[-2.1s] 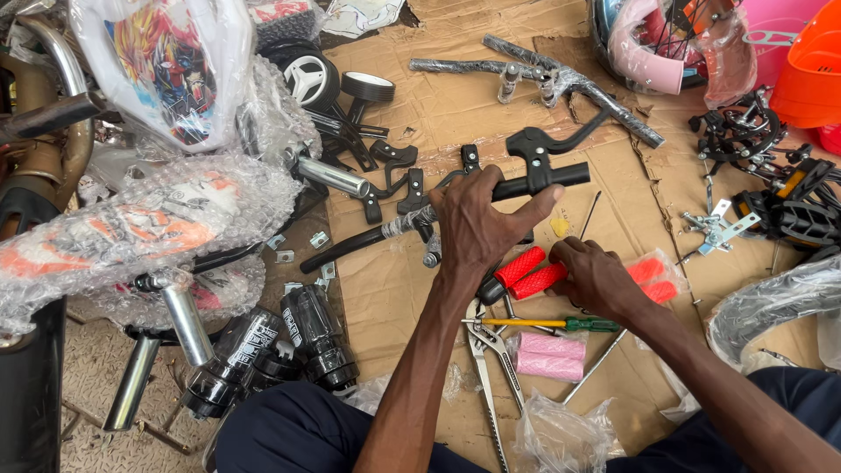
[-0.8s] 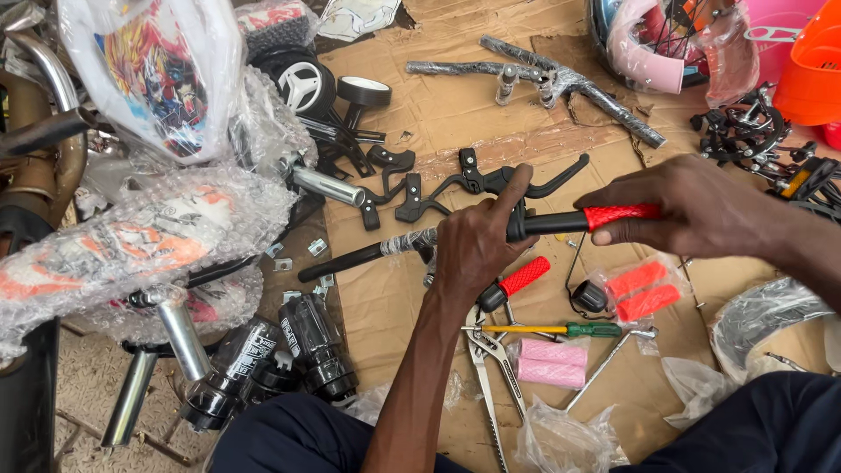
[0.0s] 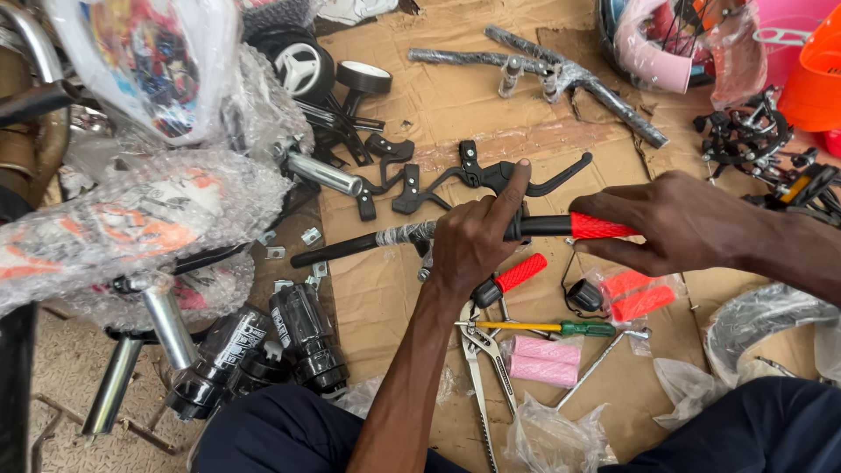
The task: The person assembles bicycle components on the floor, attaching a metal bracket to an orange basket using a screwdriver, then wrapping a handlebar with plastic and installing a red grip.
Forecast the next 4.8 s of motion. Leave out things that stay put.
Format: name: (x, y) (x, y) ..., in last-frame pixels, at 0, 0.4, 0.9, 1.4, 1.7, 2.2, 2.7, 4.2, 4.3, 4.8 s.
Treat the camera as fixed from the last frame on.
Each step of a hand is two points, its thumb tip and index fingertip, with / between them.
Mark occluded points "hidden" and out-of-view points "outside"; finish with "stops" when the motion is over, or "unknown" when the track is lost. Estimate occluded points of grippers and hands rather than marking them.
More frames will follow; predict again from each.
black handlebar: (438, 231) (439, 237) (425, 225) (434, 224) (433, 209) (429, 212) (427, 213) (421, 209) (419, 210) (418, 216)
red rubber grip: (618, 226) (574, 235) (571, 209) (556, 209) (557, 197) (550, 183) (549, 174) (553, 177) (552, 177) (546, 185)
black brake lever: (528, 187) (531, 192) (524, 168) (524, 169) (518, 157) (510, 151) (507, 146) (504, 141) (500, 143) (494, 149)
silver socket wrench: (593, 367) (593, 367) (593, 367) (593, 367) (593, 367) (586, 388) (645, 266) (676, 199) (676, 194) (678, 166)
left hand: (525, 233)/(520, 163) (520, 206)/(494, 154) (485, 134)/(489, 136) (511, 137)/(489, 166) (509, 125)/(493, 153) (503, 122)/(485, 160) (484, 109)/(490, 156) (442, 115)/(458, 126) (440, 121)/(458, 132) (506, 199)/(472, 175)
right hand: (589, 251)/(572, 212) (539, 235)/(544, 259) (532, 215)/(542, 233) (523, 169)/(552, 219) (552, 123)/(544, 195) (607, 379)/(579, 358) (703, 274)/(659, 273) (724, 257)/(689, 263) (778, 255)/(732, 256) (651, 217)/(631, 222)

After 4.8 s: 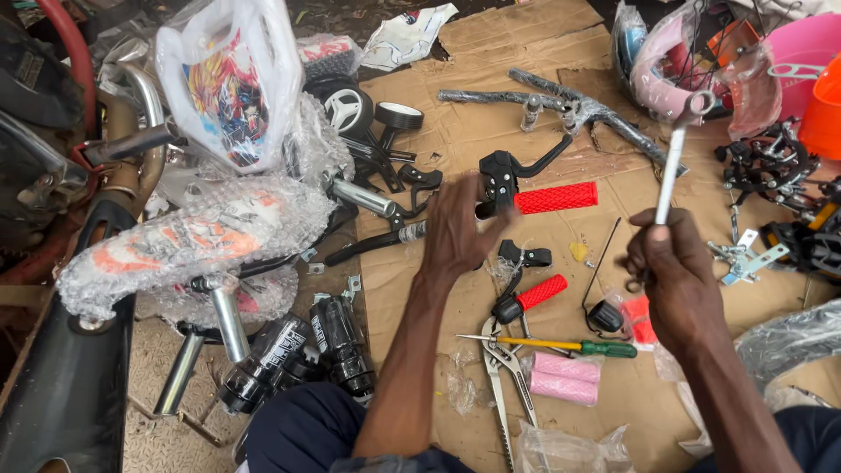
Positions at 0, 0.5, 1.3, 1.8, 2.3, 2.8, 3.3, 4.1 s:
silver socket wrench: (670, 177) (530, 200) (641, 187) (757, 174) (749, 276) (729, 162) (537, 171) (517, 189)
left hand: (518, 211)/(490, 190) (490, 215)/(472, 215) (484, 218)/(472, 214) (482, 216)/(470, 207) stops
right hand: (655, 227)/(636, 231) (546, 220)/(541, 219) (625, 198)/(608, 203) (752, 211)/(722, 224) (786, 241)/(736, 267) (711, 194)/(674, 212) (559, 192)/(563, 202) (525, 210)/(521, 210)

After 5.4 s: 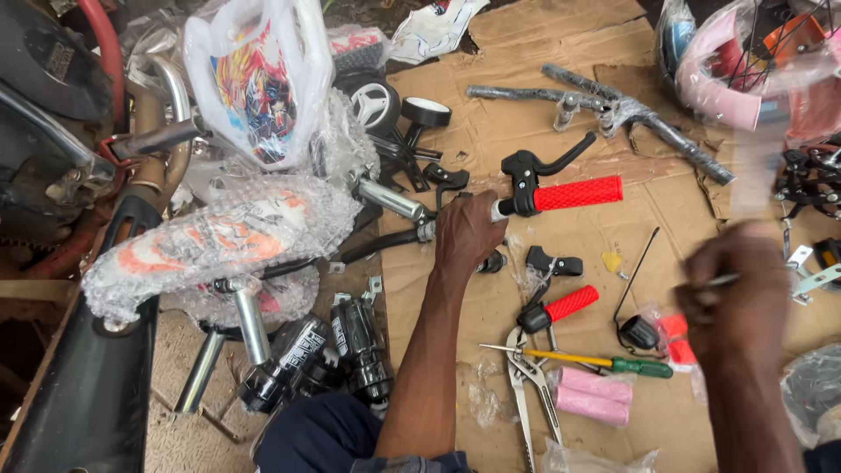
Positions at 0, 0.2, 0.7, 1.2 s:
silver socket wrench: (749, 197) (743, 202) (731, 211) (698, 161)
right hand: (753, 223)/(726, 257) (656, 245)/(635, 279) (809, 200)/(764, 217) (705, 171)/(677, 184)

